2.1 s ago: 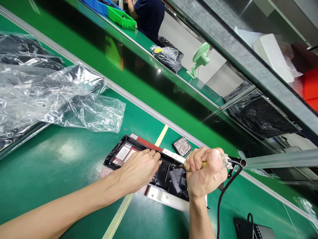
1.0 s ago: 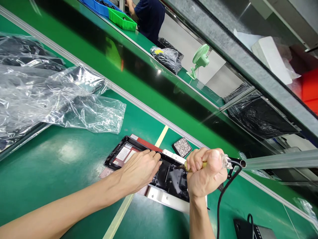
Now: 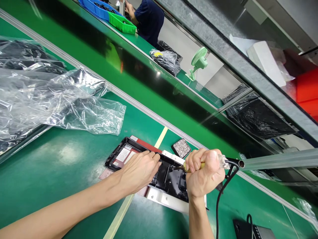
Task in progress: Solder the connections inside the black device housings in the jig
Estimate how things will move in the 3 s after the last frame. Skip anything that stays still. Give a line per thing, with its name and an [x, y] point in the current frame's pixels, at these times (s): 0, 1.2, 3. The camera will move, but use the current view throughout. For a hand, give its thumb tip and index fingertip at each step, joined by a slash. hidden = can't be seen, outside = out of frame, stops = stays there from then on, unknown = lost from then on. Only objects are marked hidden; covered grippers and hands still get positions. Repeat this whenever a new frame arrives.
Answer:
yellow-handled soldering iron: [201, 165] [200, 165] [277, 178]
left hand: [159, 161]/[154, 167] [159, 161]/[154, 167] [152, 161]/[153, 157]
right hand: [212, 148]/[204, 164] [210, 148]/[203, 164] [310, 179]/[296, 179]

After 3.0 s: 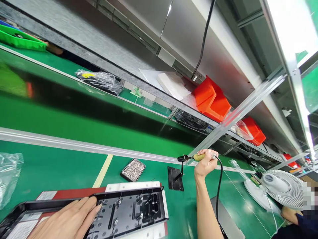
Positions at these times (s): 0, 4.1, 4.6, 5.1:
black device housing: [94, 216] [143, 147] [136, 126] [143, 127]
left hand: [94, 205]/[99, 199] [108, 140]/[105, 144] unknown
right hand: [211, 150]/[208, 153] [156, 152]/[157, 156] [136, 128]/[138, 129] [140, 144]/[140, 143]

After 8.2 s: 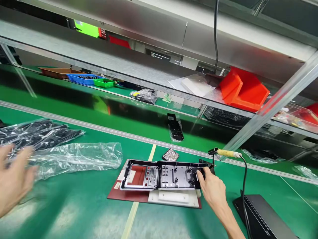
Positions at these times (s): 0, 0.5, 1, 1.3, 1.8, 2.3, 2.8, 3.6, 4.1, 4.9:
yellow-handled soldering iron: [226, 153] [226, 153] [226, 153] [226, 153] [227, 153] [243, 151] [250, 151] [247, 150] [241, 152] [200, 160]
black device housing: [161, 177] [150, 180] [150, 177] [154, 177] [155, 176] [155, 176] [155, 176] [155, 176] [153, 177] [150, 177]
right hand: [200, 171]/[203, 173] [192, 175]/[193, 178] [186, 176]/[188, 181] [203, 163]/[205, 161] [226, 151]/[231, 152] [250, 148]/[251, 148] [258, 149]/[259, 147] [253, 149]/[255, 145] [242, 149]/[247, 147] [202, 148]/[201, 159]

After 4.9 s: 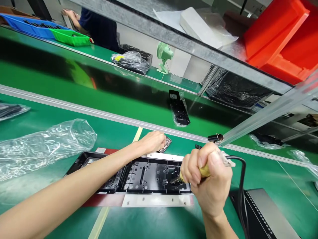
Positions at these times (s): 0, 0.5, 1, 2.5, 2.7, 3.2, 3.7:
yellow-handled soldering iron: [201, 171] [187, 171] [185, 177] stops
left hand: [161, 142]/[160, 147] [160, 139]/[161, 142] [164, 150]/[163, 155] [163, 165]/[163, 172] [161, 165]/[162, 173] [158, 166]/[164, 173] [159, 168]/[166, 172]
right hand: [207, 148]/[204, 168] [190, 151]/[189, 169] [190, 156]/[188, 174] stops

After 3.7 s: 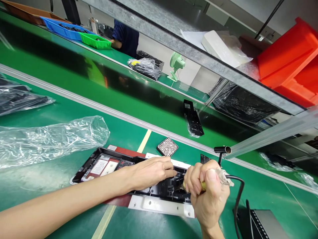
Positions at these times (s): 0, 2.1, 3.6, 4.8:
left hand: [166, 173]/[173, 178] [168, 145]/[167, 150] [169, 173]/[172, 179] unknown

